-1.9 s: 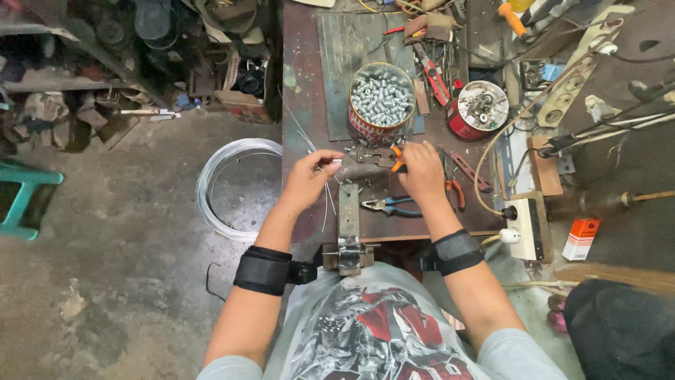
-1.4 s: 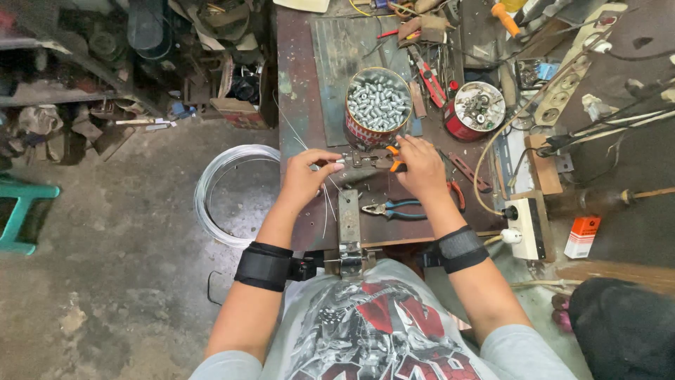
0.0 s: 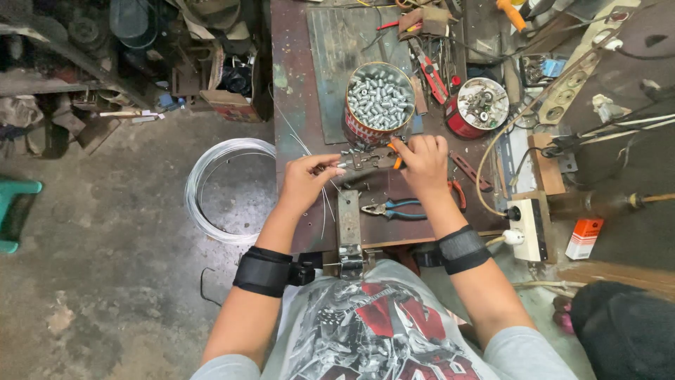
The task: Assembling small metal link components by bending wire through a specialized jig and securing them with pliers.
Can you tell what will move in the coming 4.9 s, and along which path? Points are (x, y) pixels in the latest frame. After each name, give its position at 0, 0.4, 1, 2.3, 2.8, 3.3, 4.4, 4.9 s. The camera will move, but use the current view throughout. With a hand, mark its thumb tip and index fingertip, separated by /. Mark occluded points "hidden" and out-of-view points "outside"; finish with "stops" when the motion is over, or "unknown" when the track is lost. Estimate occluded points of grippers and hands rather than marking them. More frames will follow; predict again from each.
orange-handled crimping pliers: (390, 157) (391, 158) (392, 157) (388, 157) (385, 157) (383, 161) (385, 173) (386, 167)
right hand: (404, 159)/(394, 139) (404, 165)/(394, 139) (398, 156)/(400, 139) (392, 166)/(396, 141) (389, 172)/(393, 143) (388, 172)/(391, 147) (378, 180)/(383, 171) (386, 175)/(389, 163)

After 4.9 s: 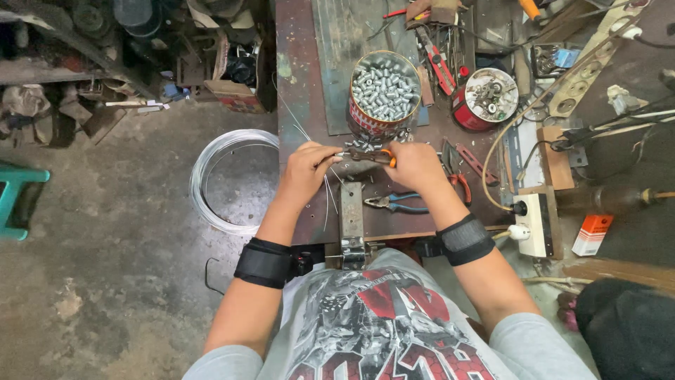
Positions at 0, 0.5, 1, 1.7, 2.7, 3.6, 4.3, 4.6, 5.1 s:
left hand: (336, 159)/(337, 149) (337, 162)/(338, 150) (336, 156)/(335, 139) (338, 148)/(341, 135) (337, 149)/(337, 137) (339, 148)/(336, 138) (337, 149)/(341, 144) (337, 153)/(341, 149) (335, 145)/(340, 137)
right hand: (387, 165)/(390, 152) (382, 168)/(389, 151) (371, 178)/(374, 166) (370, 176)/(379, 173) (375, 169)/(383, 158) (381, 159)/(386, 144) (391, 162)/(385, 137) (394, 162)/(388, 130) (397, 156)/(393, 123)

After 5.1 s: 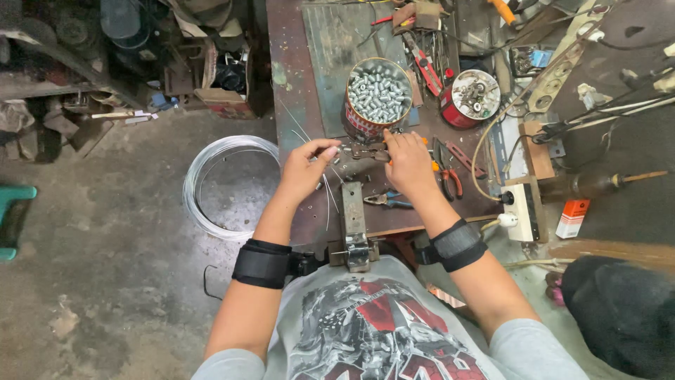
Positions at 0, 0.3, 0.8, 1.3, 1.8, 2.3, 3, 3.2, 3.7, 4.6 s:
orange-handled crimping pliers: (387, 154) (389, 149) (386, 146) (386, 150) (388, 153) (387, 151) (385, 158) (386, 159) (393, 167) (393, 167)
small silver metal link piece: (336, 149) (341, 143) (341, 143) (341, 145) (343, 146) (342, 143) (336, 138) (338, 139) (342, 144) (348, 173)
left hand: (333, 151)/(338, 143) (336, 146)/(338, 140) (337, 145)/(338, 138) (337, 145)/(338, 139) (339, 147)/(340, 140) (338, 144)/(340, 137) (336, 141)/(337, 131) (338, 144)/(334, 125) (345, 151)/(339, 140) (347, 175)/(355, 168)
right hand: (391, 160)/(387, 129) (389, 156)/(387, 125) (387, 155)/(386, 125) (381, 155)/(389, 143) (383, 157)/(390, 145) (382, 156)/(391, 145) (388, 170)/(392, 149) (394, 171)/(392, 148) (385, 182)/(385, 167) (396, 201)/(403, 179)

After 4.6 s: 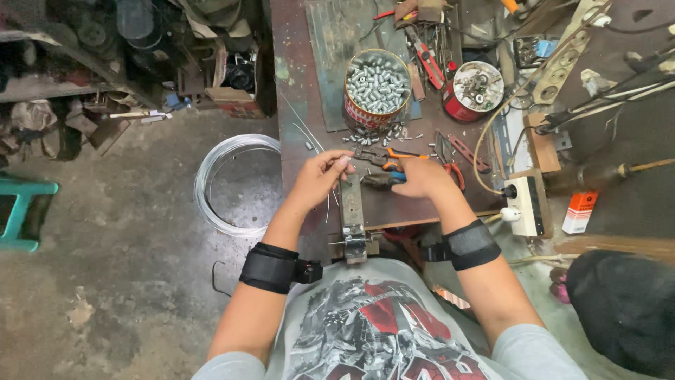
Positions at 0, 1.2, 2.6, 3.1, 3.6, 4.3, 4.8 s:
blue and black combination pliers: (395, 178) (377, 164) (376, 166) (374, 166) (378, 163) stops
small silver metal link piece: (346, 159) (346, 142) (349, 143) (349, 141) (353, 143) (354, 143) (358, 146)
left hand: (345, 161)/(353, 154) (344, 146)/(344, 137) (349, 145)/(349, 138) (348, 143)/(349, 136) (352, 145)/(352, 137) (352, 145)/(354, 137) (357, 148)/(359, 140)
right hand: (395, 190)/(402, 169) (382, 164)/(381, 174) (381, 161)/(370, 168) (373, 173)/(367, 170) (369, 175)/(374, 169) (370, 173)/(374, 168) (368, 178)/(371, 175)

